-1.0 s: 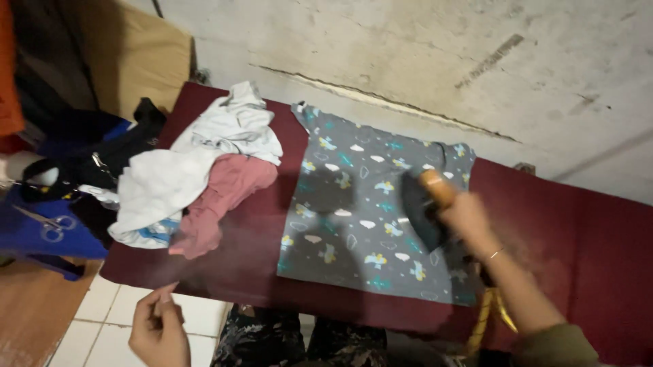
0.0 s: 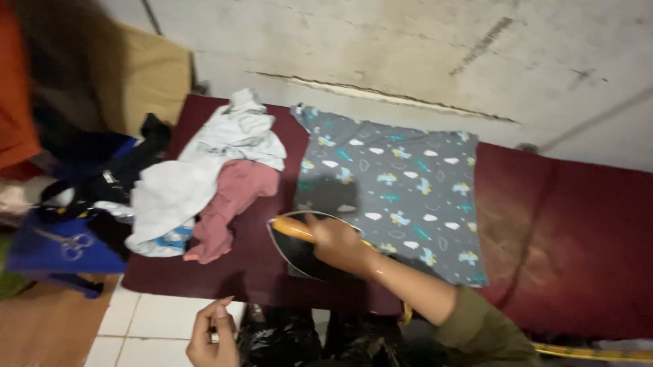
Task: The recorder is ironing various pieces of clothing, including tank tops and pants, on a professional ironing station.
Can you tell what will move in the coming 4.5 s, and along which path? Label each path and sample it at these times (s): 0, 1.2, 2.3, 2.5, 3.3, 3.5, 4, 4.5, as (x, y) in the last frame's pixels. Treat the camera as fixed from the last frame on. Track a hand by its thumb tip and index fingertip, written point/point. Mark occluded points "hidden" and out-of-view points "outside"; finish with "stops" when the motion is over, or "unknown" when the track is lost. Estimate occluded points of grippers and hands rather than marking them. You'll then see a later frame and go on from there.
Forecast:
iron with wooden handle: (314, 245) (560, 262) stops
gray airplane-print T-shirt: (386, 196) (394, 208) (380, 228) (389, 225) (383, 229) (382, 226) (383, 222) (384, 218)
left hand: (224, 307)/(229, 300) (297, 281)/(284, 283) (303, 131)/(285, 120) (307, 131)/(289, 127) (297, 144)/(269, 110) (301, 156)/(276, 118) (293, 157)/(282, 119) (344, 125)/(344, 111)
right hand: (320, 238)/(313, 219) (482, 296)/(497, 291) (471, 166)/(471, 168) (493, 163)/(490, 161) (483, 195)/(498, 176) (486, 194)/(493, 194) (488, 194)/(502, 180) (469, 158)/(471, 150)

